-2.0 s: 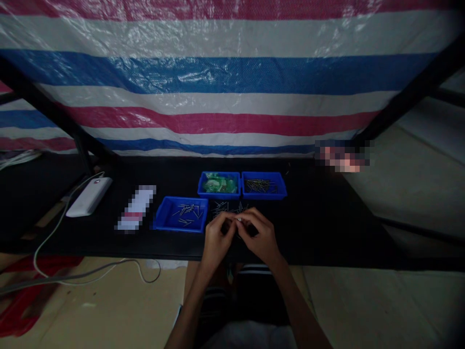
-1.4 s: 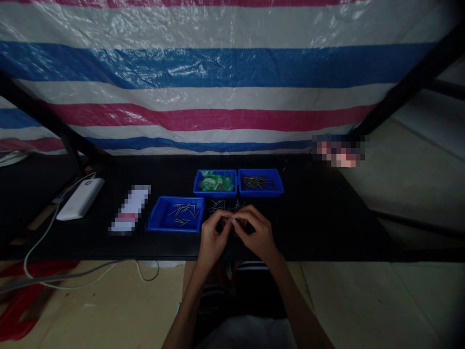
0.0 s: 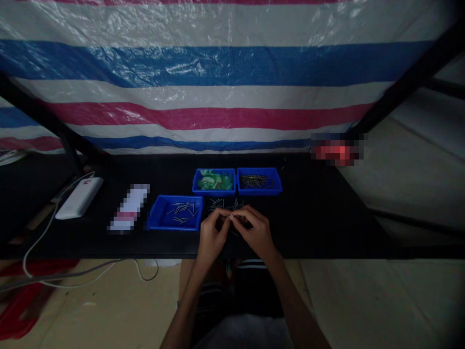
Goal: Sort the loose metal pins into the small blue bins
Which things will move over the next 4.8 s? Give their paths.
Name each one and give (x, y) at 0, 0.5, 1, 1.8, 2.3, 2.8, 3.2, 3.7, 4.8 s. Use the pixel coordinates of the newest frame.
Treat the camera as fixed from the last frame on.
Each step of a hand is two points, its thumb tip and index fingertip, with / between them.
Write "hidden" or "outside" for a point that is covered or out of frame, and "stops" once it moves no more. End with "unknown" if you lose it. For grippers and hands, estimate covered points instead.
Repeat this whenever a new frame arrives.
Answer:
thin metal pin: (230, 216) (230, 215) (231, 215) (230, 215) (231, 216) (230, 217) (234, 213) (199, 202) hidden
right hand: (233, 217)/(230, 217) (233, 218)/(230, 216) (233, 217)/(231, 217) (233, 218)/(230, 215) (233, 218)/(231, 218) (233, 218)/(231, 218) (238, 216)/(236, 215) (203, 207)/(197, 204) (246, 220)/(244, 222)

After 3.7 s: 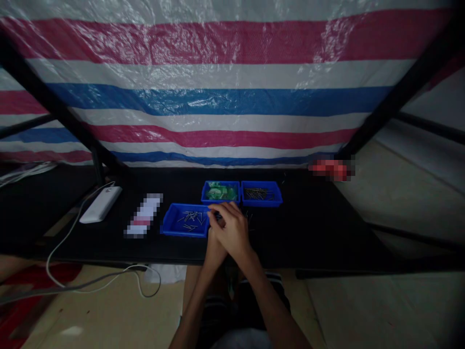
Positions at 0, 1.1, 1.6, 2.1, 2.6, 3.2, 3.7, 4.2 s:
thin metal pin: hidden (243, 226) (236, 224) (236, 226) (236, 225) (238, 224) (247, 217) (262, 208)
right hand: (211, 213)/(207, 210) (249, 229)/(248, 230) (239, 226)/(238, 222) (239, 228)/(237, 227) (239, 228)/(236, 226) (240, 226)/(237, 226) (253, 218)/(252, 216) (265, 202)/(269, 196)

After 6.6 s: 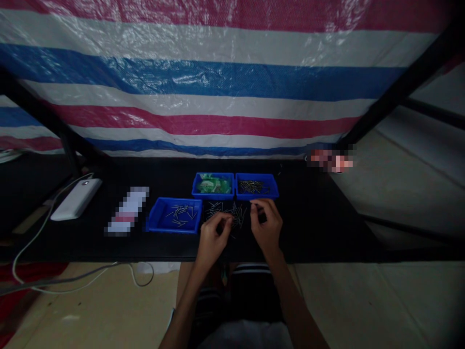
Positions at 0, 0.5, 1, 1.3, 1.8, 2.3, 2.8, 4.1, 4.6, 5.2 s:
thin metal pin: hidden hidden hidden hidden (241, 218) (245, 217) (232, 221) stops
right hand: (255, 205)/(250, 202) (241, 216)/(241, 216) (245, 218)/(244, 210) (243, 221)/(246, 204) (245, 217)/(244, 214) (249, 216)/(250, 217) (237, 222)/(235, 223) (235, 224)/(229, 218) (235, 224)/(230, 221) (235, 223)/(232, 222)

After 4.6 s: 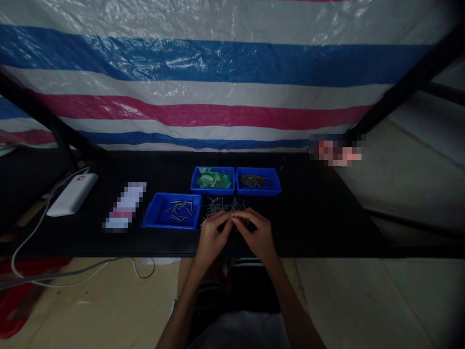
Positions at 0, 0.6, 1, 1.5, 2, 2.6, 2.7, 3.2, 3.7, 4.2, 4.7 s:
thin metal pin: (232, 216) (232, 217) (233, 216) (232, 217) (232, 217) (232, 217) (232, 216) (244, 201) hidden hidden hidden
right hand: (236, 220)/(231, 217) (235, 219)/(233, 218) (235, 218)/(233, 218) (235, 219)/(234, 218) (235, 219)/(234, 218) (235, 220)/(233, 218) (235, 219)/(234, 218) (249, 203)/(248, 202) (257, 201)/(256, 196) (257, 219)/(249, 208) (246, 209)/(244, 205)

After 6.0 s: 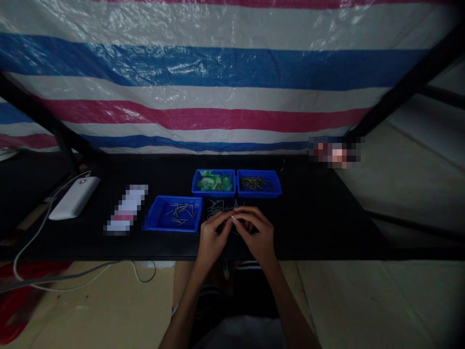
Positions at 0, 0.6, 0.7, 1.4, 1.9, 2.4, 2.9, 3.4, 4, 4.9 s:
thin metal pin: (232, 217) (233, 216) (233, 218) (233, 216) (238, 211) (198, 199) hidden hidden hidden hidden
thin metal pin: hidden hidden hidden hidden hidden hidden (244, 224) (241, 221) (234, 216) (232, 218)
left hand: (233, 219)/(239, 212) (233, 220)/(239, 215) (233, 219)/(238, 215) (233, 220)/(239, 216) (234, 219)/(239, 216) (232, 217)/(235, 211) (232, 216)/(238, 217) (236, 221)/(242, 221) (236, 222)/(240, 222) (232, 219)/(236, 216)
right hand: (237, 220)/(233, 218) (237, 220)/(234, 218) (237, 220)/(233, 219) (237, 220)/(234, 218) (243, 214)/(241, 212) (203, 202)/(198, 199) (252, 226)/(251, 222) (245, 223)/(244, 224) (237, 218)/(235, 217) (238, 220)/(234, 219)

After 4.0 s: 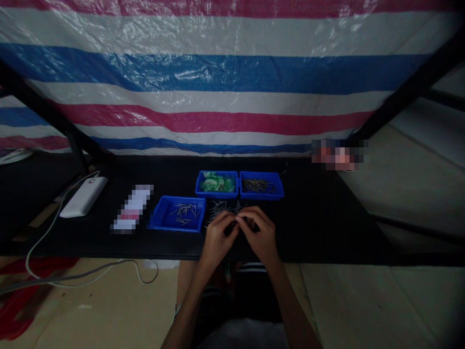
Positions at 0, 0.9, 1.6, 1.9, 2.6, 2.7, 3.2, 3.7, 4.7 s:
thin metal pin: (237, 217) (235, 219) (236, 219) (235, 219) (241, 215) (246, 211) (280, 192) hidden hidden
right hand: (240, 219)/(238, 218) (240, 221)/(236, 220) (240, 221)/(237, 220) (240, 222)/(238, 220) (246, 219)/(244, 217) (253, 213)/(251, 210) (284, 194)/(280, 190) (312, 191)/(310, 188) (330, 171)/(355, 160)

